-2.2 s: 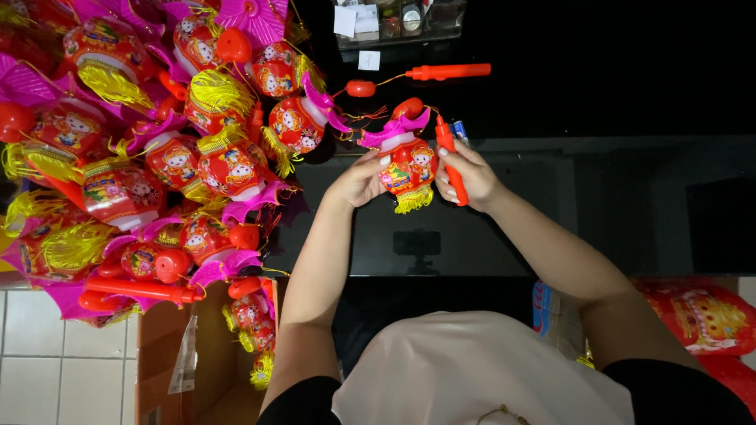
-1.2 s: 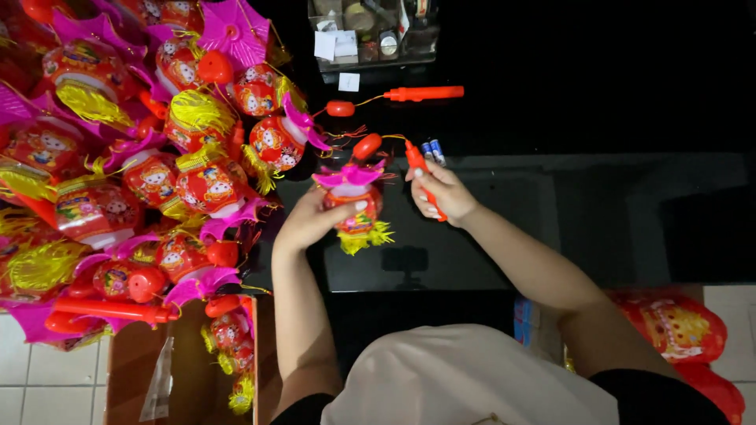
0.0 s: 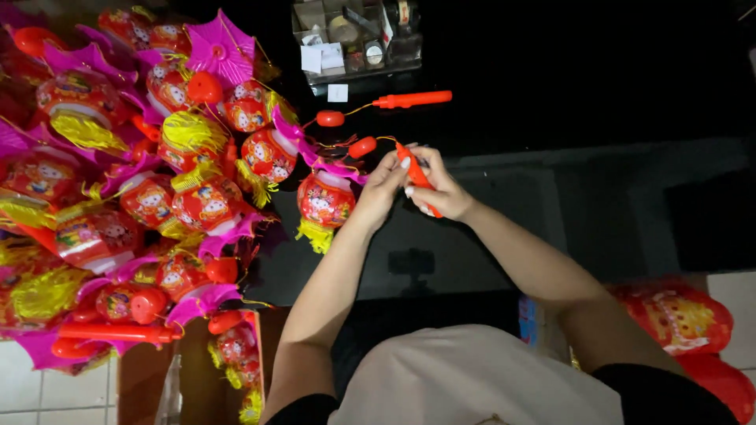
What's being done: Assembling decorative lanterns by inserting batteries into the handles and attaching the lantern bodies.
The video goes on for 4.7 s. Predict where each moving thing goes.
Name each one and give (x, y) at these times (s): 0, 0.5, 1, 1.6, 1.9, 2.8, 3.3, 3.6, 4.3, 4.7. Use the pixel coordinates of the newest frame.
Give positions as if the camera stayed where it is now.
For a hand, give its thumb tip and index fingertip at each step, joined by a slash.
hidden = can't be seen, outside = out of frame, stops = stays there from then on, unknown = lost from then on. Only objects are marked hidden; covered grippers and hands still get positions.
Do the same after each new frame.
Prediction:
red plastic lantern handle: (418, 181) (409, 173) (405, 172) (402, 173) (407, 175) (411, 169) (413, 169) (411, 166) stops
left hand: (405, 162)/(413, 148) (396, 161)/(403, 146) (379, 160)/(384, 146) (377, 159)/(381, 149) (379, 166)/(383, 149) (375, 158)/(391, 144) (383, 155)/(393, 154) stops
right hand: (411, 190)/(409, 154) (403, 204)/(411, 148) (413, 186)/(415, 175) (409, 184)/(422, 188) (417, 184)/(436, 201) (416, 180)/(432, 190) (420, 172)/(435, 184) (420, 172)/(433, 176) (428, 164)/(433, 163) (428, 164)/(429, 161)

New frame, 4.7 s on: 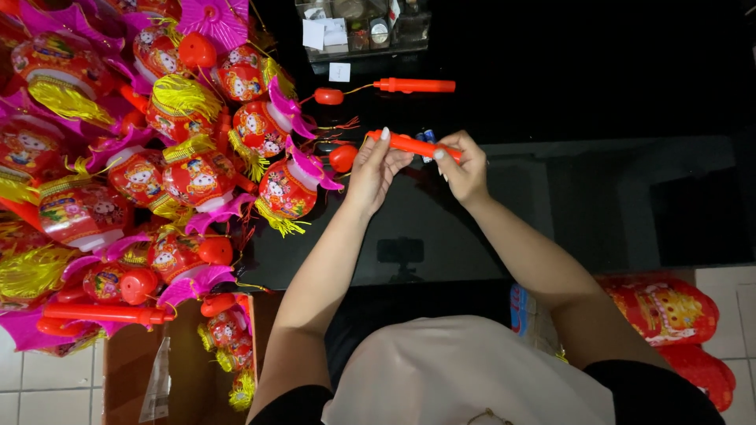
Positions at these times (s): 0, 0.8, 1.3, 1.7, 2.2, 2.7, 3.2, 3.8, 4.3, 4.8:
red plastic lantern handle: (417, 146) (420, 145) (419, 140) (417, 142) (415, 147) (414, 150) (426, 137) (393, 152) (400, 161) (401, 164)
blue and white AA battery: (421, 136) (421, 136) (421, 136) (421, 136) (421, 136) (421, 136) (421, 136) (421, 136) (419, 151) (431, 157)
left hand: (385, 135)/(395, 138) (388, 135)/(394, 141) (387, 134)/(392, 139) (385, 131)/(391, 137) (384, 134)/(390, 137) (386, 134)/(391, 135) (379, 138)/(383, 140) (389, 139)/(380, 140) (405, 147)/(396, 148) (410, 148)/(399, 149)
right hand: (436, 150)/(436, 146) (446, 139)/(439, 134) (438, 143)/(443, 134) (434, 148)/(441, 136) (429, 154)/(427, 143) (430, 149)/(423, 145) (441, 144)/(437, 130) (423, 147)/(436, 114) (421, 156)/(419, 141) (423, 160)/(425, 146)

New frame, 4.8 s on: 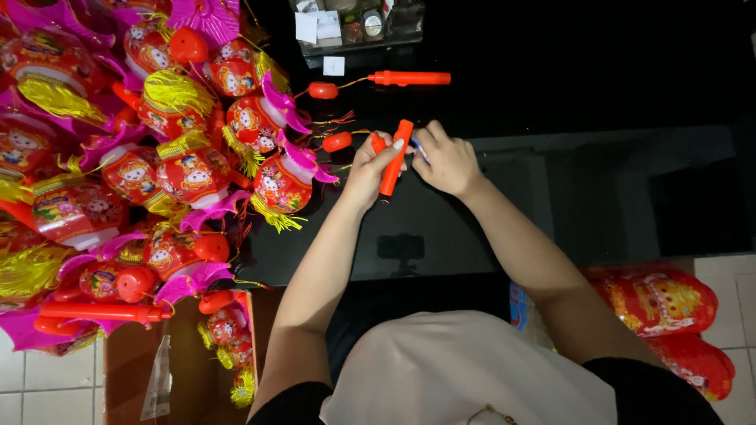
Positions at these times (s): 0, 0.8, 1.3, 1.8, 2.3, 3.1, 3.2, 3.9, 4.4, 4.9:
red plastic lantern handle: (396, 158) (405, 165) (411, 159) (407, 162) (413, 164) (404, 162) (404, 163) (406, 166) stops
blue and white AA battery: (418, 148) (436, 142) (435, 134) (433, 134) (429, 144) hidden hidden hidden hidden hidden
blue and white AA battery: hidden (447, 159) (450, 153) (447, 154) (449, 145) (440, 143) (432, 143) (442, 154) (443, 138) (438, 143)
left hand: (403, 142)/(393, 143) (417, 161)/(403, 156) (420, 165)/(402, 159) (419, 166)/(399, 161) (418, 173)/(397, 168) (419, 162)/(397, 161) (418, 162)/(397, 161) (420, 167)/(401, 164) (425, 174)/(404, 167) (425, 175)/(404, 170)
right hand: (417, 154)/(420, 140) (443, 129)/(430, 119) (441, 135)/(438, 124) (444, 138)/(453, 101) (431, 151)/(437, 119) (436, 153)/(434, 119) (433, 155)/(433, 117) (444, 137)/(435, 129) (440, 142)/(438, 138) (451, 130)/(436, 135)

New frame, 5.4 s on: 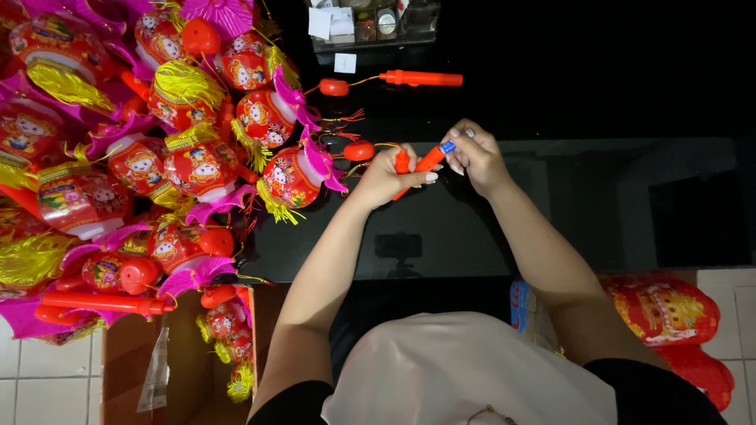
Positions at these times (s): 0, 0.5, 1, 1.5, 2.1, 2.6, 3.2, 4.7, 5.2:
red plastic lantern handle: (419, 170) (424, 163) (430, 160) (419, 131) (434, 141) (434, 140) (436, 141) (447, 152) (445, 152)
blue and white AA battery: (457, 142) (459, 142) (441, 128) (420, 113) hidden hidden hidden hidden hidden
left hand: (436, 180)/(417, 171) (430, 174)/(413, 169) (432, 178)/(415, 171) (435, 140)/(411, 152) (413, 112)/(424, 107) (416, 117)/(418, 104) (424, 129)/(421, 116) (429, 136)/(431, 113) (426, 135)/(428, 115)
right hand: (456, 130)/(446, 139) (452, 132)/(450, 137) (422, 163)/(422, 149) (411, 170)/(435, 111) (433, 145)/(428, 126) (428, 144)/(430, 125) (433, 149)/(434, 132) (445, 153)/(443, 150) (443, 154)/(443, 145)

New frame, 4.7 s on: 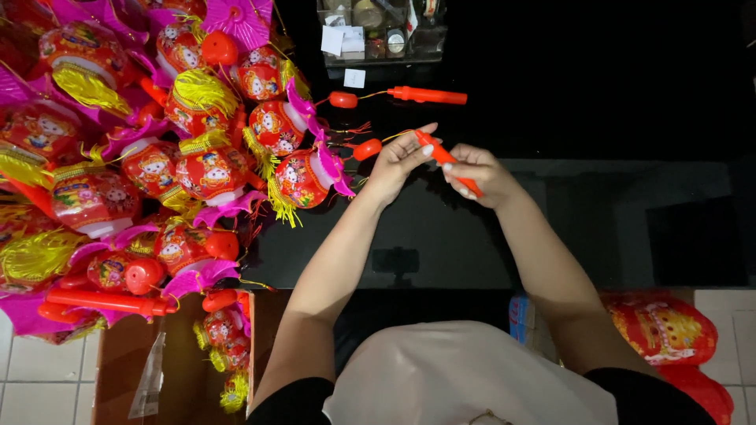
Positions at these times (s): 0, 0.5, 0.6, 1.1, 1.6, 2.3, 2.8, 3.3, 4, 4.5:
red toy lantern with pink roof and yellow tassel: (304, 178) (304, 178) (304, 178) (304, 178) (304, 178) (304, 178) (317, 173) (336, 173) (418, 172) (406, 168)
red plastic lantern handle: (450, 165) (447, 165) (448, 166) (448, 169) (447, 170) (447, 171) (445, 166) (453, 174) (484, 172) (487, 171)
left hand: (433, 149)/(436, 128) (430, 148)/(432, 129) (433, 150)/(433, 130) (434, 153)/(430, 135) (432, 151)/(434, 133) (436, 150)/(436, 130) (438, 154)/(443, 130) (447, 170)/(455, 160) (428, 202)/(401, 119) (421, 189)/(395, 144)
right hand: (447, 166)/(446, 164) (446, 167)/(445, 159) (449, 164)/(446, 161) (444, 165)/(438, 165) (439, 167)/(438, 159) (442, 160)/(430, 163) (454, 147)/(448, 185) (458, 167)/(451, 184) (494, 177)/(461, 173) (498, 160)/(465, 162)

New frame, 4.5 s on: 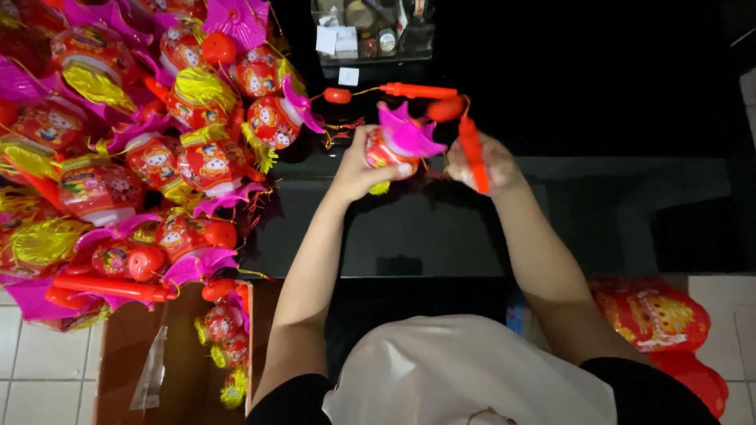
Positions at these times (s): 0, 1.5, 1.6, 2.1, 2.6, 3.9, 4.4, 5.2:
red toy lantern with pink roof and yellow tassel: (393, 149) (397, 194) (399, 205) (408, 218) (412, 222) (349, 140) stops
red plastic lantern handle: (474, 155) (434, 181) (439, 175) (457, 187) (463, 193) (443, 139) (430, 153) (429, 152)
left hand: (411, 173)/(386, 132) (404, 223)/(409, 179) (405, 239)/(398, 178) (401, 237)/(422, 234) (411, 268)/(411, 196) (462, 191)/(434, 165) (428, 141)/(438, 125) (418, 139)/(432, 119)
right hand: (485, 144)/(453, 147) (429, 186)/(424, 166) (431, 193)/(432, 177) (457, 235)/(447, 219) (453, 222)/(452, 197) (447, 134)/(435, 151) (431, 150)/(427, 165) (433, 147)/(433, 169)

